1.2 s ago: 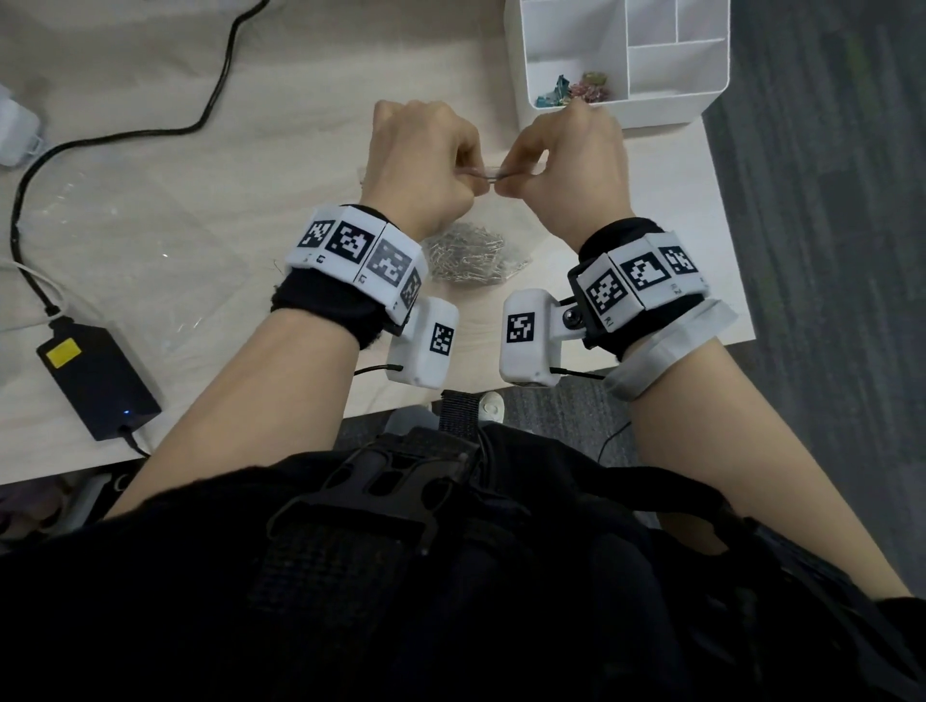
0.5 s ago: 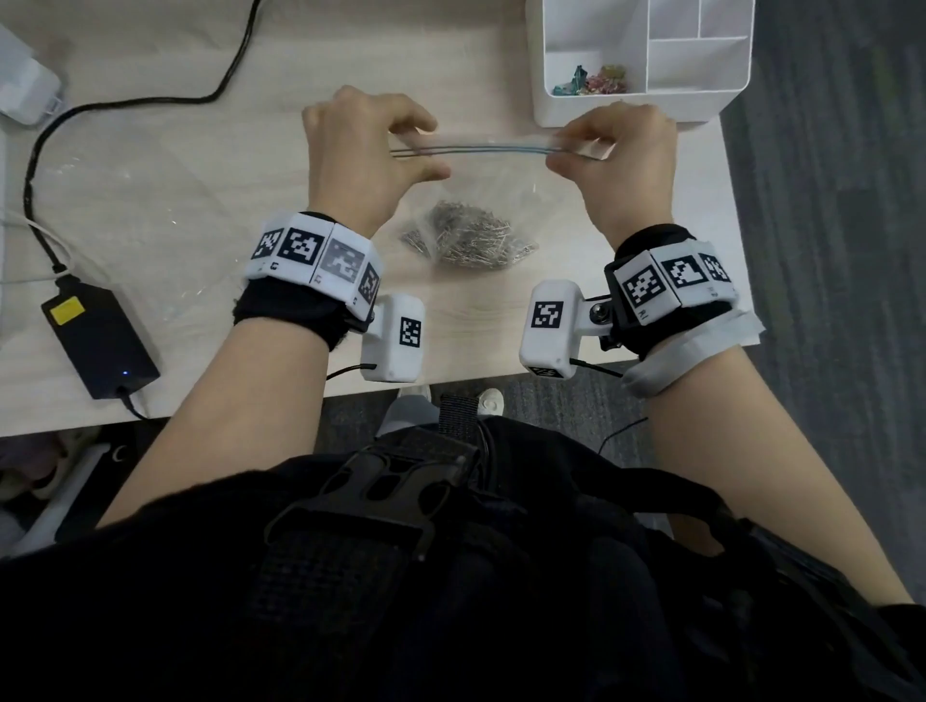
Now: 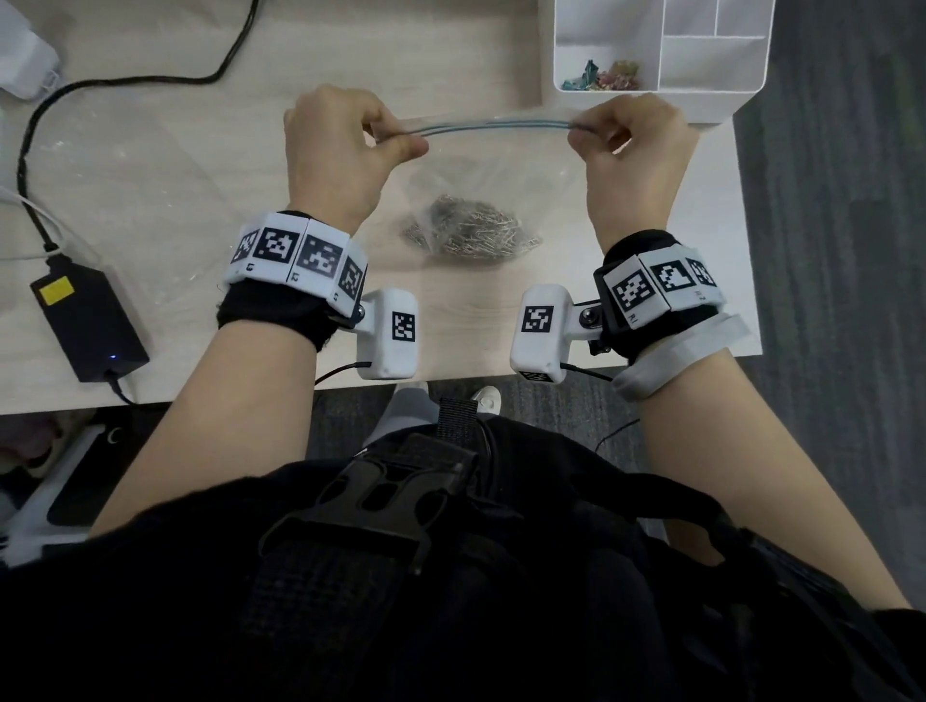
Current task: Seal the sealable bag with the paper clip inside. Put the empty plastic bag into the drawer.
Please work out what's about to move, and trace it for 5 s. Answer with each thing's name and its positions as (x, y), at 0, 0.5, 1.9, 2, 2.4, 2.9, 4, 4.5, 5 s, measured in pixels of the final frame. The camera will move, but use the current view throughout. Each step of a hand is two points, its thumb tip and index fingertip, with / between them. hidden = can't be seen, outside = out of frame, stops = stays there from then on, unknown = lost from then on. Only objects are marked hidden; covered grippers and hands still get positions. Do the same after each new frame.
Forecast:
zip bag of paper clips: (479, 200) (474, 203) (528, 202) stops
empty clear plastic bag: (127, 203) (127, 203) (122, 286) (103, 292) outside outside outside outside outside
white drawer: hidden hidden hidden hidden (79, 434) (79, 434) outside (7, 517) (23, 519)
left hand: (432, 131)/(410, 132) (366, 136)/(349, 134) (93, 299)/(108, 275) (77, 317)/(86, 289) outside outside (16, 500)/(11, 496) outside/(11, 603) outside
right hand: (572, 144)/(569, 131) (481, 109)/(452, 88) (197, 278)/(190, 267) (189, 271)/(177, 257) (87, 330)/(70, 255) (66, 342)/(48, 344) (62, 376)/(41, 373) (45, 493)/(12, 495) outside

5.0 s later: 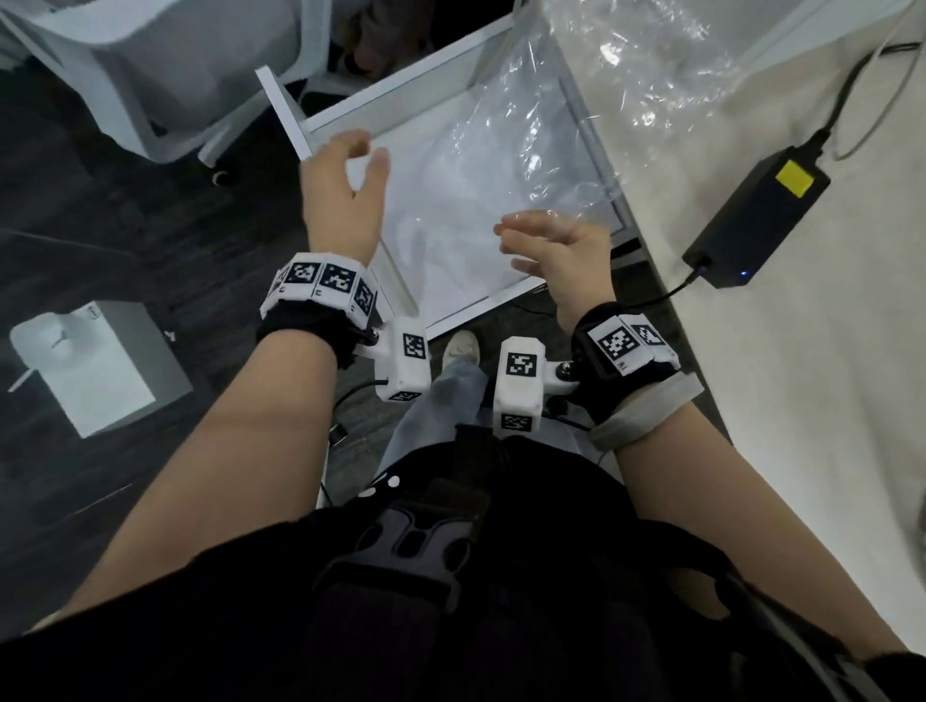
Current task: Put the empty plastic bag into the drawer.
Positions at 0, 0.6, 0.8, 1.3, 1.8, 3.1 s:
empty clear plastic bag: (572, 123) (479, 200) (486, 198) (497, 208) (486, 226) hidden
white drawer: (449, 195) (449, 195) (449, 195) (449, 195) (440, 183) (582, 172)
left hand: (388, 156)/(378, 144) (389, 196)/(418, 194) (402, 211)/(436, 209) (426, 236)/(423, 191) (366, 209)/(290, 158) (618, 129)/(604, 157)
right hand: (501, 238)/(503, 224) (517, 258)/(518, 262) (527, 270)/(528, 266) (556, 274)/(554, 271) (595, 245)/(592, 234) (721, 217)/(738, 240)

